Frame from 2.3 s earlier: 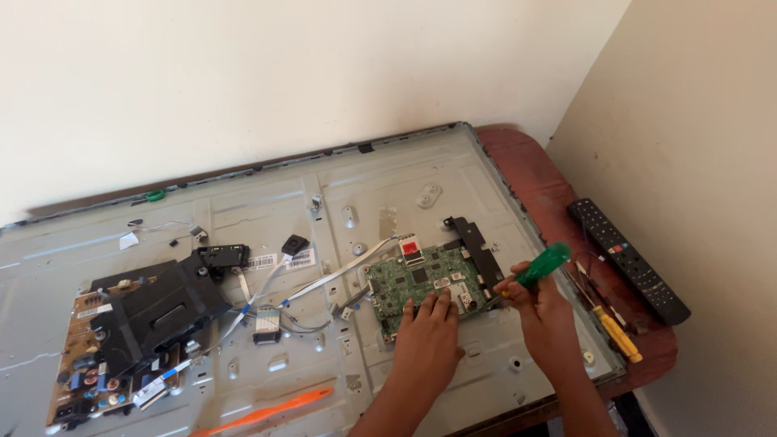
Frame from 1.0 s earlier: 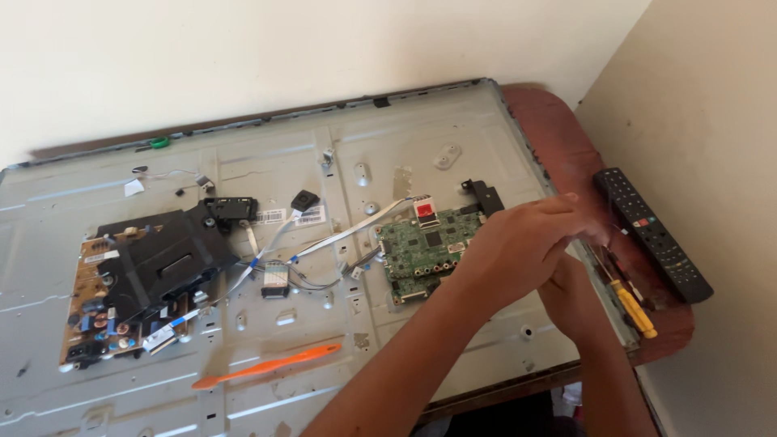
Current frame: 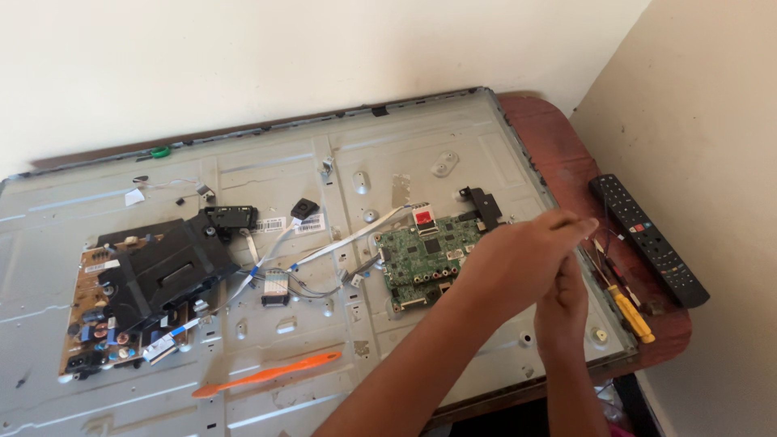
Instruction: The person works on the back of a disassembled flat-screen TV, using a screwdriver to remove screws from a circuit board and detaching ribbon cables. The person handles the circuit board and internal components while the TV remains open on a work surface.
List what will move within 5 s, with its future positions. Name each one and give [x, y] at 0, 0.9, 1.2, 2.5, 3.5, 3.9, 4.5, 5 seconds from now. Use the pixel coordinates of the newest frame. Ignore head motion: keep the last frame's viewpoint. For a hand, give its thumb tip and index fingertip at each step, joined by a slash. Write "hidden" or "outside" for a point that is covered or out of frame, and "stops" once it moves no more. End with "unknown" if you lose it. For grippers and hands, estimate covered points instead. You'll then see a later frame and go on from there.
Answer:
green-handled screwdriver: hidden hidden [570, 243] [553, 241] [550, 259] [548, 252] [538, 249] [530, 246]
left hand: [567, 255]/[589, 225] [567, 253]/[589, 220] [579, 248]/[592, 208] [544, 236]/[575, 219] [578, 265]/[588, 234] [568, 262]/[577, 227] [566, 266]/[585, 232] [544, 251]/[551, 218]
right hand: [537, 271]/[540, 243] [532, 269]/[536, 250] [544, 267]/[546, 246] [530, 272]/[549, 247] [533, 281]/[542, 258] [532, 284]/[537, 258] [528, 283]/[527, 261] [524, 279]/[524, 246]

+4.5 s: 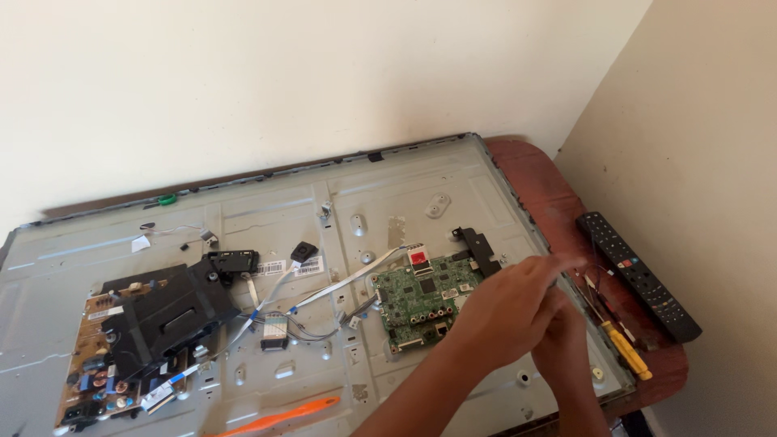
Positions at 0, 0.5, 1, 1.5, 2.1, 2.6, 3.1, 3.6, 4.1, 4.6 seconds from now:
green-handled screwdriver: [530, 279] [522, 276] [423, 302] [390, 319] [379, 313] [434, 222] [487, 183] [480, 186] [482, 188] [466, 182]
left hand: [555, 295]/[571, 262] [533, 281]/[538, 249] [420, 280]/[409, 255] [382, 295]/[373, 275] [370, 292]/[360, 270] [454, 213]/[438, 185] [441, 338]/[431, 286] [442, 339]/[430, 283] [442, 338]/[430, 283] [460, 181]/[447, 141]
right hand: [524, 312]/[521, 290] [519, 308]/[517, 276] [495, 322]/[501, 313] [497, 319]/[502, 314] [517, 263]/[524, 259] [460, 262]/[454, 234] [473, 188]/[474, 187] [465, 190]/[466, 189] [465, 192]/[467, 192] [456, 205]/[455, 184]

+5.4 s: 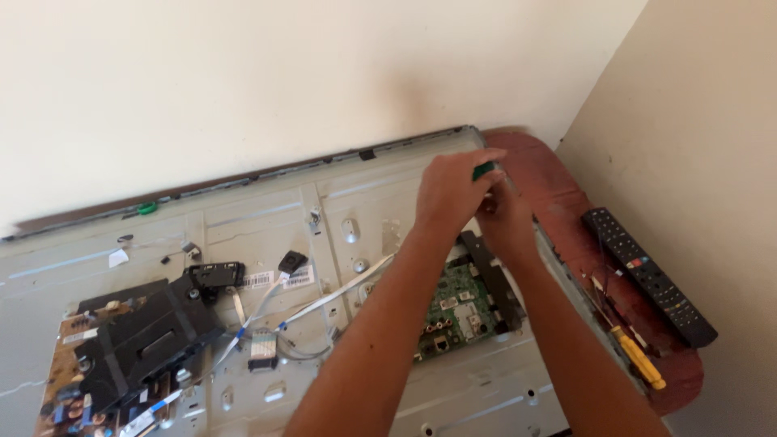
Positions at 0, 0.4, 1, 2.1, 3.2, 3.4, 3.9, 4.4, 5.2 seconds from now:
left hand: [499, 173]/[502, 151] [500, 173]/[504, 147] [491, 175]/[495, 147] [491, 171]/[490, 156] [478, 179]/[494, 155] [473, 175]/[483, 151] [490, 173]/[477, 156] [502, 174]/[483, 161] [507, 178]/[500, 164]

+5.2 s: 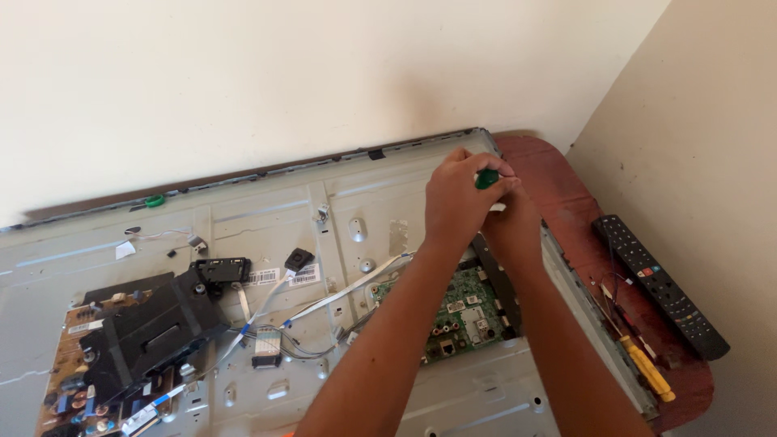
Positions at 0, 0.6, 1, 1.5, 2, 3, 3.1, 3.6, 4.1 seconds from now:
green-handled screwdriver: [486, 181] [495, 179] [434, 193] [435, 352] [432, 353] [552, 222] [553, 220] [523, 211] [519, 210]
left hand: [517, 183]/[510, 169] [499, 186]/[498, 160] [435, 181]/[421, 167] [411, 312]/[416, 309] [413, 312]/[416, 308] [480, 350]/[462, 299] [464, 369]/[459, 323] stops
right hand: [480, 203]/[486, 188] [480, 208]/[481, 182] [459, 240]/[468, 230] [463, 236]/[468, 236] [510, 239]/[515, 234] [531, 237]/[533, 224] [536, 228]/[540, 214] [509, 223]/[511, 209] [506, 224]/[506, 209]

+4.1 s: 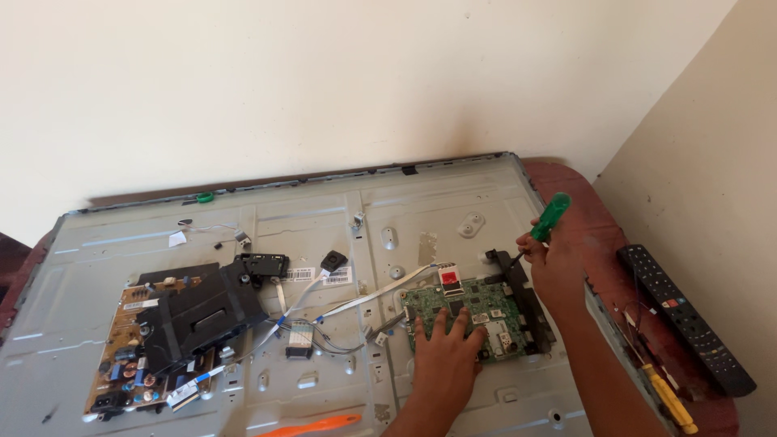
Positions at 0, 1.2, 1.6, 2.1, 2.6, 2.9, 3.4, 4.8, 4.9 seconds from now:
green-handled screwdriver: [544, 226] [537, 224] [551, 221] [570, 218] [540, 220] [522, 221] hidden hidden [554, 204]
left hand: [478, 369]/[480, 331] [527, 218]/[535, 190] [541, 212]/[554, 208] [578, 226]/[585, 206] [548, 215]/[559, 190] [536, 209]/[520, 206] [556, 223]/[556, 199] [563, 215]/[550, 201] [557, 215]/[574, 189]
right hand: [530, 238]/[532, 224] [528, 240]/[530, 213] [514, 241]/[519, 218] [532, 235]/[544, 228] [529, 225]/[537, 208] [511, 231]/[524, 217] [536, 234]/[543, 219] [537, 228]/[544, 220] [545, 227]/[551, 217]

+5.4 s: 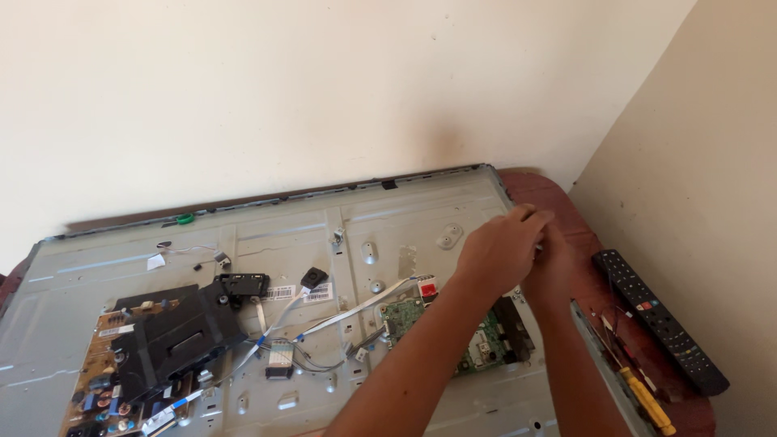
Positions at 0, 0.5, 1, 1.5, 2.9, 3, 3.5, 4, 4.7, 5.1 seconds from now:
green-handled screwdriver: [527, 216] [528, 218] [529, 220] hidden [522, 226] [524, 227] [475, 223] [399, 323] [413, 345] [454, 342]
left hand: [533, 237]/[546, 205] [535, 225]/[539, 207] [530, 227]/[532, 206] [531, 234]/[547, 215] [531, 236]/[530, 220] [530, 234]/[534, 211] [489, 222]/[468, 203] [365, 305]/[363, 298] [376, 324]/[373, 314] [439, 338]/[427, 311]
right hand: [520, 237]/[526, 231] [518, 237]/[526, 228] [524, 235]/[527, 221] [523, 242]/[526, 230] [514, 243]/[521, 231] [515, 239]/[520, 229] [504, 269]/[500, 255] [500, 274]/[504, 269] [533, 296]/[534, 288] [481, 372]/[474, 340]

